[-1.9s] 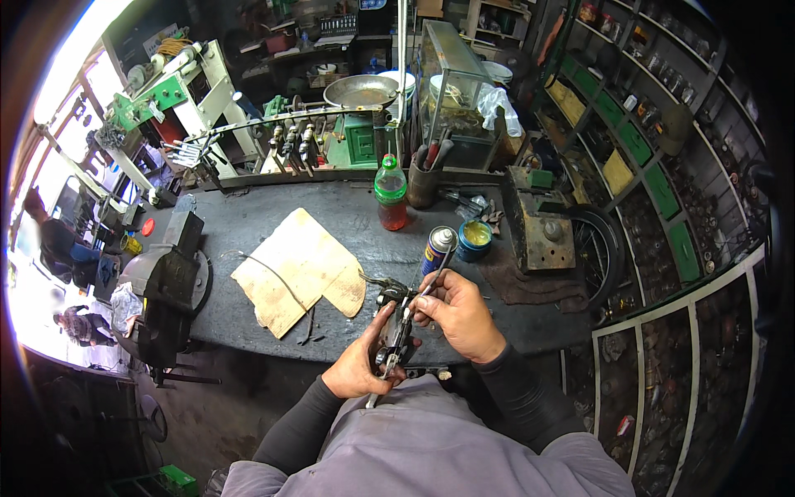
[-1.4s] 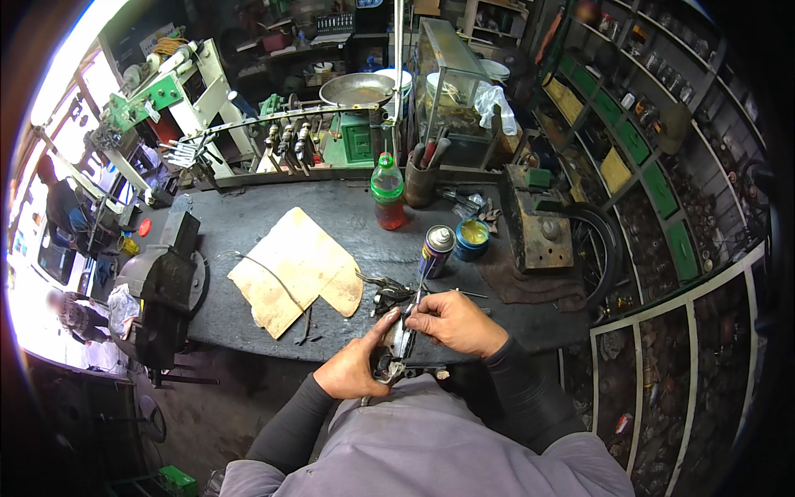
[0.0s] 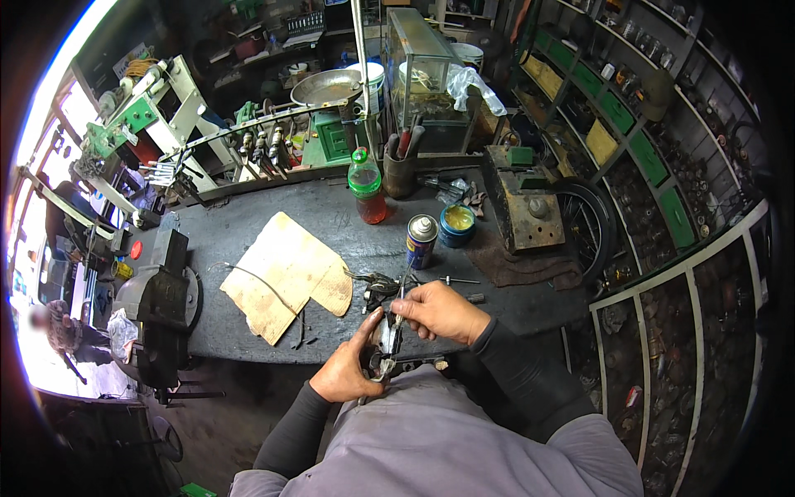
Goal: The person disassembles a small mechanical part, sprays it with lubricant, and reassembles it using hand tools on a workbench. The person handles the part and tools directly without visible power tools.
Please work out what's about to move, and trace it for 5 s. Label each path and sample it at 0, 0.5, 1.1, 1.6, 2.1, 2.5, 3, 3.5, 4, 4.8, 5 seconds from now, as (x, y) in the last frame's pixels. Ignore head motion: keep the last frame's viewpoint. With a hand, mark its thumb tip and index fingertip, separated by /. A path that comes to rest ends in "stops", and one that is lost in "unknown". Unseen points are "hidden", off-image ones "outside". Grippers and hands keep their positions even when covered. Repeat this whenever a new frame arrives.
black and silver latch mechanism with lever and rod: (384, 340) (383, 343) (383, 348) (386, 337) (388, 323) (381, 316) (384, 311) (383, 310) (381, 307) (383, 313) (383, 313)
left hand: (385, 382)/(377, 307) (379, 384)/(378, 305) (381, 391)/(379, 314) (403, 360)/(386, 314) (396, 334)/(384, 310) (391, 326)/(378, 297) (392, 322)/(379, 291) (393, 320)/(379, 290) (388, 322)/(376, 285) (391, 329)/(377, 290) (390, 329)/(375, 291)
right hand: (392, 305)/(400, 322) (401, 298)/(398, 307) (395, 318)/(393, 323) (395, 322)/(394, 326) (401, 315)/(402, 324) (396, 313)/(397, 322) (398, 305)/(402, 321) (399, 308)/(398, 312) (392, 308)/(394, 315) stops

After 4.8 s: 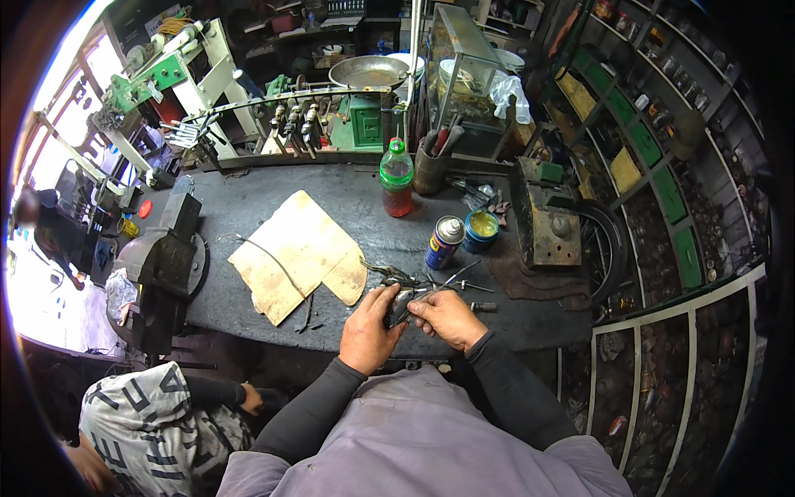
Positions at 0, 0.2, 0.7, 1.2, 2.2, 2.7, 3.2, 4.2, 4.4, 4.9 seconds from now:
black and silver latch mechanism with lever and rod: (397, 309) (398, 309) (398, 315) (400, 314) (400, 317) (394, 315) (399, 311) (379, 304) (372, 294) (362, 299)
left hand: (404, 327)/(396, 285) (402, 326)/(393, 286) (410, 330)/(397, 299) (408, 317)/(404, 298) (403, 310)/(399, 300) (387, 307)/(395, 296) (397, 307)/(396, 298) (364, 293)/(378, 286) (344, 290)/(367, 277) (332, 299)/(357, 277)
right hand: (409, 308)/(411, 316) (407, 307)/(409, 316) (411, 300)/(411, 312) (408, 302)/(413, 312) (405, 303)/(411, 313) (404, 307)/(404, 307) (417, 282)/(418, 277) (391, 322)/(393, 301) (395, 325)/(399, 309) (407, 314)/(408, 299)

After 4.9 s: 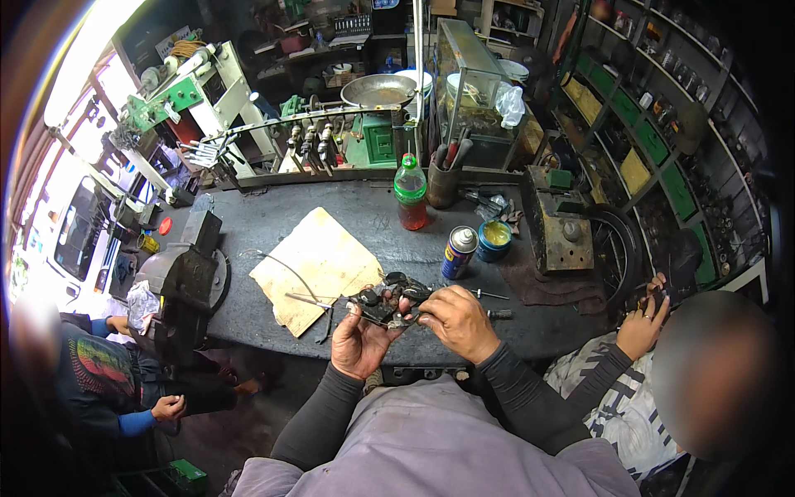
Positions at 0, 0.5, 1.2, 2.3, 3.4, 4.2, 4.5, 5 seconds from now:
black and silver latch mechanism with lever and rod: (379, 308) (377, 303) (387, 295) (404, 308) (403, 313) (405, 332) (412, 332) (413, 321)
left hand: (350, 308)/(374, 287) (378, 313)/(370, 290) (401, 321)/(387, 280) (400, 320)/(404, 292) (411, 323)/(396, 293) (392, 328)/(410, 322) (406, 320)/(414, 318) (428, 322)/(433, 324)
right hand: (423, 322)/(423, 307) (387, 333)/(392, 323) (398, 305)/(406, 306) (413, 311)/(412, 308) (421, 315)/(425, 314) (415, 322)/(421, 319) (422, 319)/(424, 311) (430, 320)/(420, 315)

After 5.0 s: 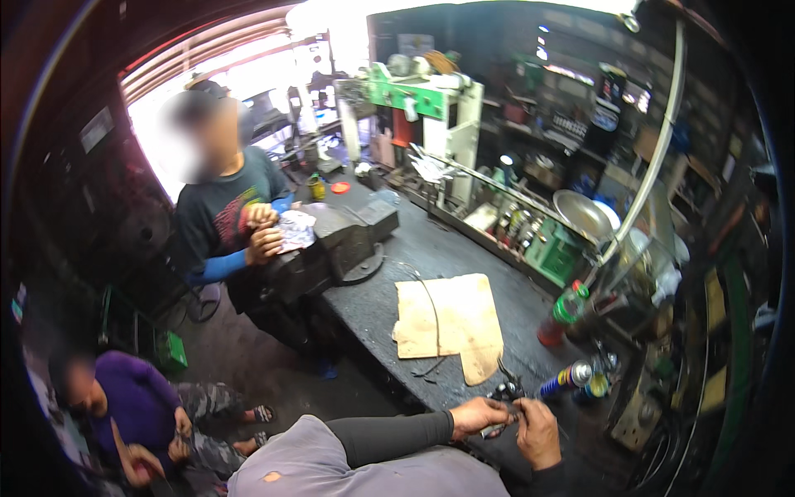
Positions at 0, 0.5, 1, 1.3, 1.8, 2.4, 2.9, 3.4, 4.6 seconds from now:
black and silver latch mechanism with lever and rod: (504, 408) (497, 404) (501, 408) (503, 401) (497, 404) (497, 403) (488, 409) (483, 410) (434, 391)
left hand: (512, 416)/(512, 419) (501, 399)/(503, 407) (485, 409)/(496, 406) (502, 407)/(498, 386) (493, 419)/(496, 412) (497, 418)/(498, 412) (489, 416)/(492, 414) (487, 413)/(490, 412) (438, 375)/(441, 376)
right hand: (521, 414)/(518, 406) (508, 405)/(506, 401) (522, 401)/(521, 403) (516, 399)/(515, 403) (505, 411)/(507, 411) (505, 410)/(507, 412) (506, 410)/(499, 410) (503, 406)/(496, 410) (551, 459)/(554, 457)

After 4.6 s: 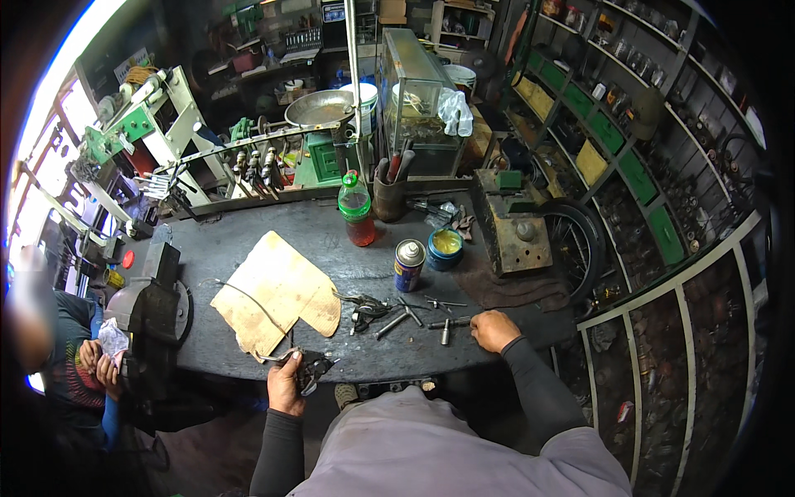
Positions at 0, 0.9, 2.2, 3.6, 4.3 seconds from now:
black and silver latch mechanism with lever and rod: (307, 369) (363, 347) (334, 332) (333, 334) (323, 343)
left hand: (296, 354)/(301, 351) (357, 362)/(351, 346) (336, 331)/(326, 320) (344, 353)/(326, 319) (320, 346)/(318, 333)
right hand: (472, 333)/(473, 328) (368, 359)/(360, 354) (378, 346)/(367, 314) (395, 353)/(393, 324) (396, 271)/(416, 230)

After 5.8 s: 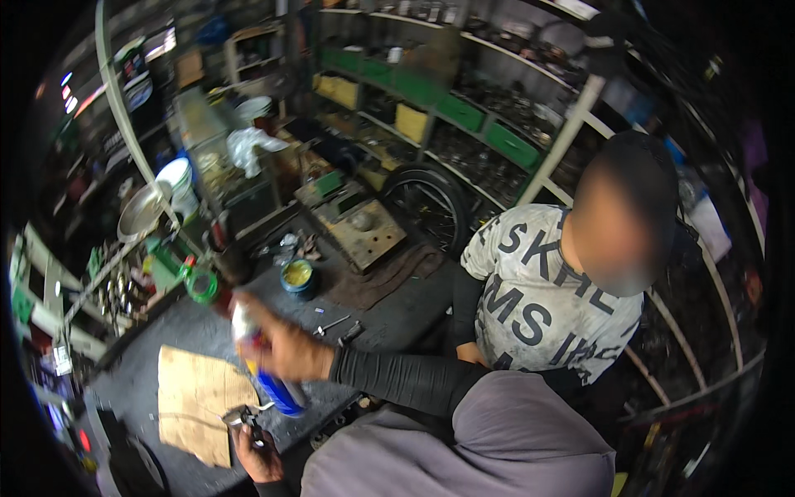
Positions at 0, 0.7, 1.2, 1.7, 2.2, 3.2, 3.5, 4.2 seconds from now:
black and silver latch mechanism with lever and rod: (246, 422) (248, 393) (245, 395) (247, 390) (256, 388) (247, 397) (247, 395) (258, 399)
blue lubricant spray can: (265, 358) (278, 386) (279, 385) (284, 387) (294, 381) (301, 398) (311, 382) (316, 377)
left hand: (243, 426)/(236, 418) (264, 399)/(238, 388) (260, 400)/(235, 388) (252, 403)/(232, 389) (259, 408)/(257, 399) (255, 405)/(228, 390) (258, 405)/(229, 390) (252, 408)/(241, 395)
right hand: (242, 359)/(235, 300) (276, 404)/(243, 376) (270, 398)/(237, 368) (277, 403)/(244, 373) (285, 391)/(251, 357) (293, 408)/(261, 382) (295, 389)/(269, 359) (299, 383)/(276, 349)

